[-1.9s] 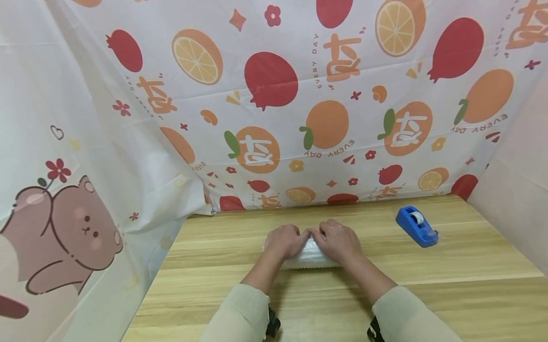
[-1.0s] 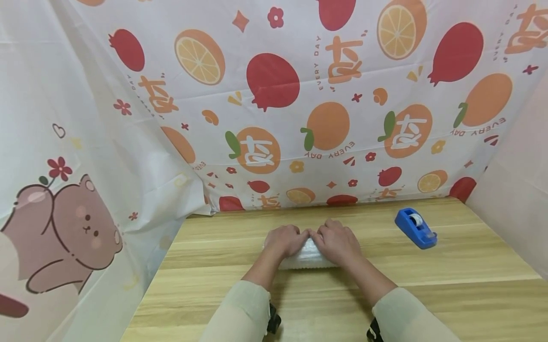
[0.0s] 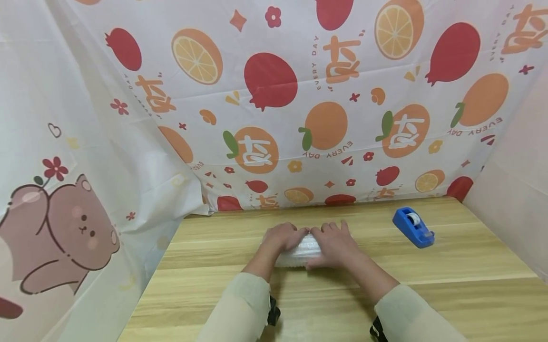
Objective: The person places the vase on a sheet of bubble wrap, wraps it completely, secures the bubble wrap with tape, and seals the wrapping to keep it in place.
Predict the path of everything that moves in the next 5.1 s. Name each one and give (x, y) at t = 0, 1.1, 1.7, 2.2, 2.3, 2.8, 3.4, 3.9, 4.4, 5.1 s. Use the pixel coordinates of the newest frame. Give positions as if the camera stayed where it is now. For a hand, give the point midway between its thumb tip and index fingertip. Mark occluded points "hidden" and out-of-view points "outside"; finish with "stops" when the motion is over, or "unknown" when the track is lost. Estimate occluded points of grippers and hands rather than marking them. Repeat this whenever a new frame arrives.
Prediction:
left hand: (287, 233) (286, 231) (289, 226) (287, 232) (287, 233) (283, 234) (283, 233) (281, 228) (281, 224) (284, 218)

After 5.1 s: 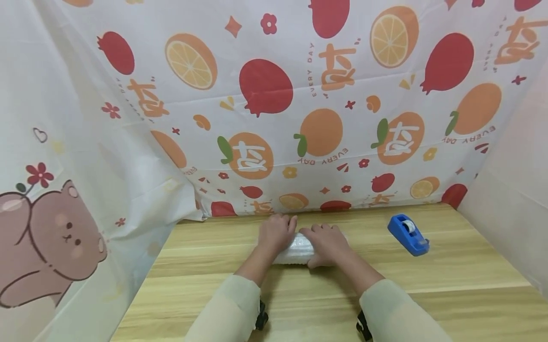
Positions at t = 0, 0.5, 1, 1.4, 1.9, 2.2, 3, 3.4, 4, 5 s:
left hand: (278, 224) (286, 243) (282, 251) (281, 258) (280, 259) (281, 260) (281, 256) (281, 254) stops
right hand: (291, 248) (290, 249) (291, 253) (293, 259) (290, 256) (290, 254) (291, 253) (293, 251) (292, 247) (292, 246)

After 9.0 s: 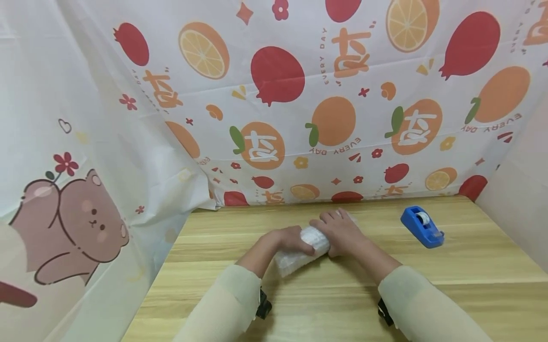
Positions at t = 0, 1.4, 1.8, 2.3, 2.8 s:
left hand: (295, 248) (304, 243) (311, 244) (317, 257) (314, 260)
right hand: (305, 239) (307, 232) (310, 229) stops

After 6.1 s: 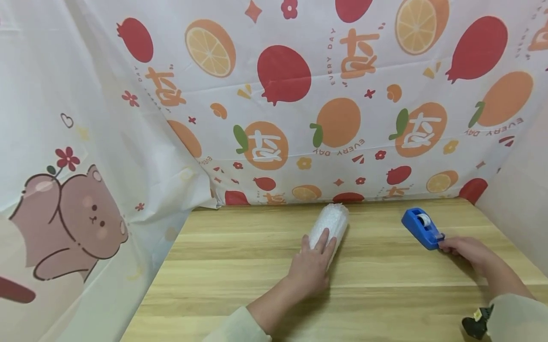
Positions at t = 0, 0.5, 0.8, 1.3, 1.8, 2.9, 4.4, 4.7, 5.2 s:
piece of clear tape: hidden (440, 244) (432, 242) (384, 232) (348, 229) (335, 225) hidden hidden hidden

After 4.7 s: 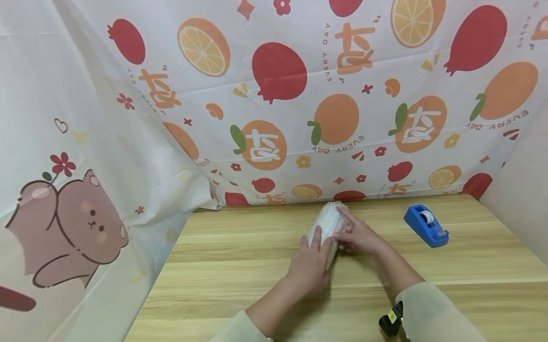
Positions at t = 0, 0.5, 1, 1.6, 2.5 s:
left hand: (315, 256) (316, 257) (316, 257) (328, 252) (302, 243)

